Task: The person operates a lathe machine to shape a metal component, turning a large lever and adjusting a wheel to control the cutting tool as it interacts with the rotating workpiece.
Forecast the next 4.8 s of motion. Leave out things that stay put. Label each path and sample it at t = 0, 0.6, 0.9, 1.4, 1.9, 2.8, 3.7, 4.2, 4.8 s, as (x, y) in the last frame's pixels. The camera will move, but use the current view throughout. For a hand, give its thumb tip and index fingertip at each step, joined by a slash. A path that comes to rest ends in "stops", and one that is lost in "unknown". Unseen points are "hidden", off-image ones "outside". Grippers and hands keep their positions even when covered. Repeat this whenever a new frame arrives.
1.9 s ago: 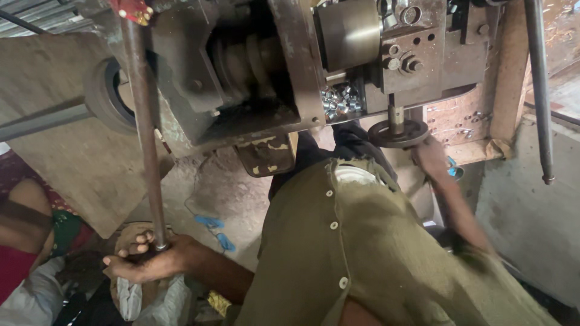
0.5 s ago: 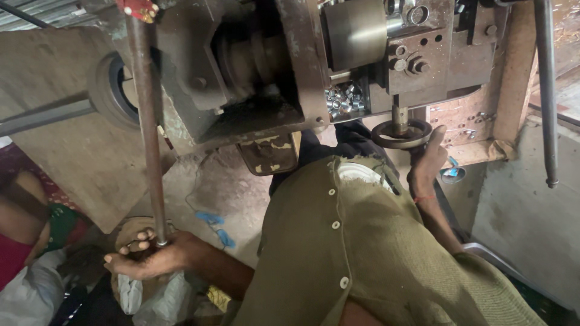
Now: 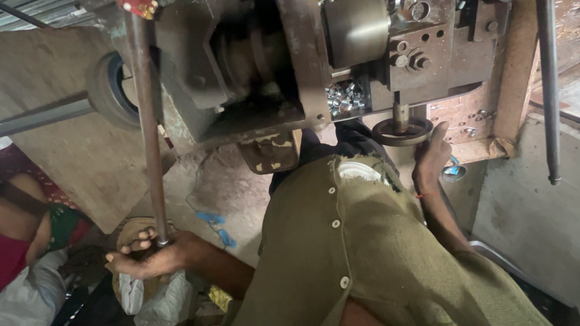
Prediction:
left hand: (139, 238)/(113, 255) (128, 254)/(109, 251) (149, 232)/(118, 251) (130, 254)/(107, 268) (141, 239)/(114, 253) (139, 247)/(115, 250) (117, 261)/(129, 248) (118, 257)/(121, 252) (146, 241)/(119, 254)
right hand: (441, 128)/(413, 136) (383, 150)/(385, 152) (398, 138)/(391, 128) (383, 141)/(383, 133) (449, 124)/(414, 128) (415, 148)/(409, 153) (385, 141)/(389, 131) (448, 125)/(415, 128) (379, 142)/(381, 134)

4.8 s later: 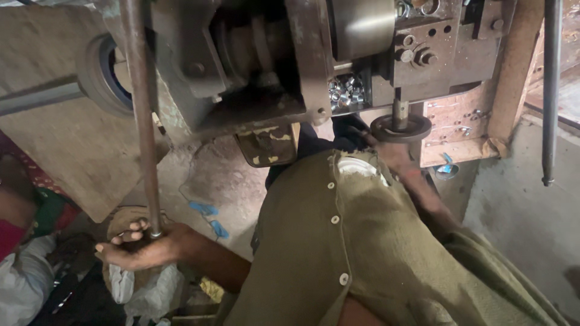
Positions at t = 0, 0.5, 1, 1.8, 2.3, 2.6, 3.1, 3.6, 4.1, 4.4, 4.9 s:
left hand: (137, 234)/(108, 248) (145, 224)/(117, 248) (136, 236)/(102, 254) (103, 255)/(112, 238) (132, 243)/(103, 245) (139, 234)/(107, 251) (138, 222)/(106, 247) (120, 245)/(97, 246) (99, 252)/(121, 243) (106, 256)/(96, 247) (101, 253)/(107, 241)
right hand: (377, 137)/(379, 129) (390, 137)/(383, 130) (413, 135)/(404, 126) (452, 127)/(415, 130) (376, 138)/(381, 131) (415, 143)/(410, 149) (380, 140)/(382, 132) (381, 139)/(381, 132) (450, 121)/(415, 124) (435, 128)/(409, 143) (415, 150)/(404, 150)

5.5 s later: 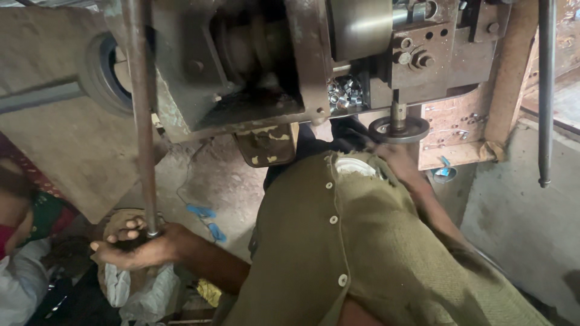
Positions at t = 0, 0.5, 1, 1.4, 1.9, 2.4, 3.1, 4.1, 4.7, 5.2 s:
left hand: (137, 222)/(101, 248) (134, 220)/(100, 250) (105, 253)/(92, 243) (130, 237)/(102, 245) (135, 223)/(107, 246) (130, 228)/(100, 249) (112, 244)/(94, 248) (120, 240)/(97, 248) (126, 235)/(100, 240) (101, 252)/(102, 241)
right hand: (374, 147)/(379, 134) (408, 132)/(395, 143) (448, 123)/(412, 130) (366, 134)/(373, 131) (368, 140)/(377, 139) (402, 143)/(389, 142) (440, 124)/(409, 119) (379, 150)/(378, 152) (407, 142)/(402, 133) (431, 131)/(407, 125)

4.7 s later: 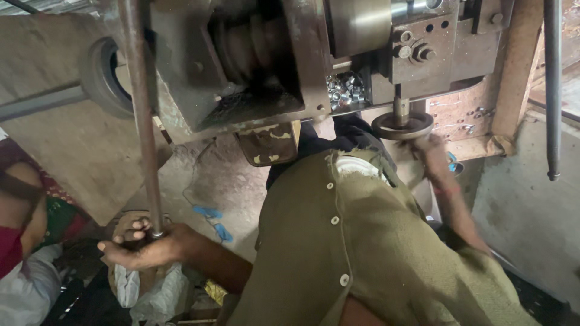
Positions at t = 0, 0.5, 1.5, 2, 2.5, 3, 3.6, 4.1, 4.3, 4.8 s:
left hand: (129, 234)/(103, 240) (105, 252)/(106, 242) (103, 253)/(106, 239) (147, 225)/(122, 243) (101, 251)/(112, 238) (104, 252)/(108, 237) (115, 257)/(99, 247) (128, 232)/(103, 244) (140, 225)/(114, 246) (136, 230)/(108, 247)
right hand: (410, 137)/(405, 128) (433, 125)/(409, 119) (390, 131)/(385, 128) (400, 136)/(386, 128) (410, 125)/(403, 123) (441, 121)/(412, 117) (433, 122)/(408, 138) (417, 142)/(409, 148) (375, 138)/(375, 132) (403, 141)/(400, 127)

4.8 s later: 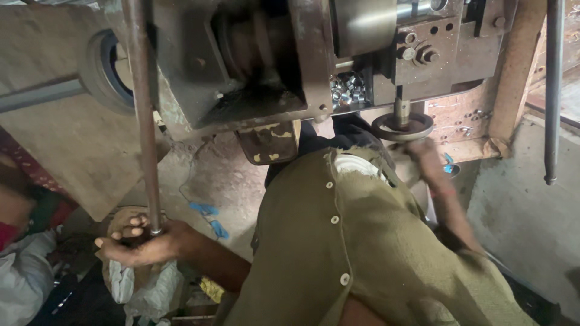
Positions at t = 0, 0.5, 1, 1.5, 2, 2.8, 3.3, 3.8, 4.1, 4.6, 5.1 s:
left hand: (136, 227)/(108, 243) (107, 250)/(109, 231) (101, 248)/(116, 235) (133, 231)/(105, 244) (147, 225)/(117, 242) (102, 248)/(119, 238) (107, 251)/(117, 236) (110, 248)/(103, 245) (133, 236)/(110, 246) (111, 251)/(93, 248) (103, 247)/(115, 237)
right hand: (404, 142)/(401, 129) (437, 124)/(411, 124) (451, 120)/(416, 129) (414, 132)/(410, 141) (393, 130)/(389, 129) (435, 126)/(413, 121) (452, 121)/(417, 128) (405, 129)/(403, 131) (376, 142)/(379, 142) (409, 142)/(404, 139) (437, 125)/(412, 122)

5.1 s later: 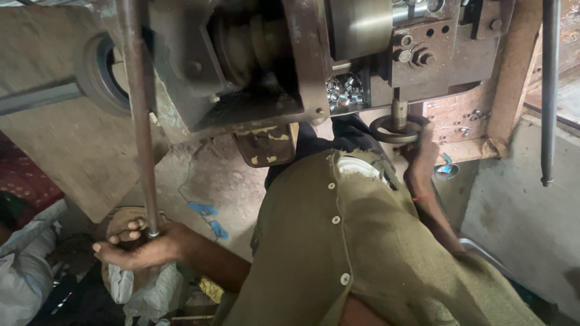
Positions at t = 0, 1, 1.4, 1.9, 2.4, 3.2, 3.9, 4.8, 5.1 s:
left hand: (97, 249)/(110, 239) (98, 250)/(112, 241) (141, 224)/(113, 244) (94, 249)/(119, 243) (108, 255)/(94, 238) (107, 253)/(102, 236) (137, 224)/(108, 244) (102, 252)/(108, 234) (99, 249)/(120, 241)
right hand: (431, 126)/(406, 122) (394, 131)/(394, 124) (383, 130)/(384, 127) (414, 136)/(410, 126) (435, 124)/(410, 120) (364, 132)/(372, 130) (387, 132)/(382, 125) (442, 121)/(411, 121) (447, 119)/(410, 125)

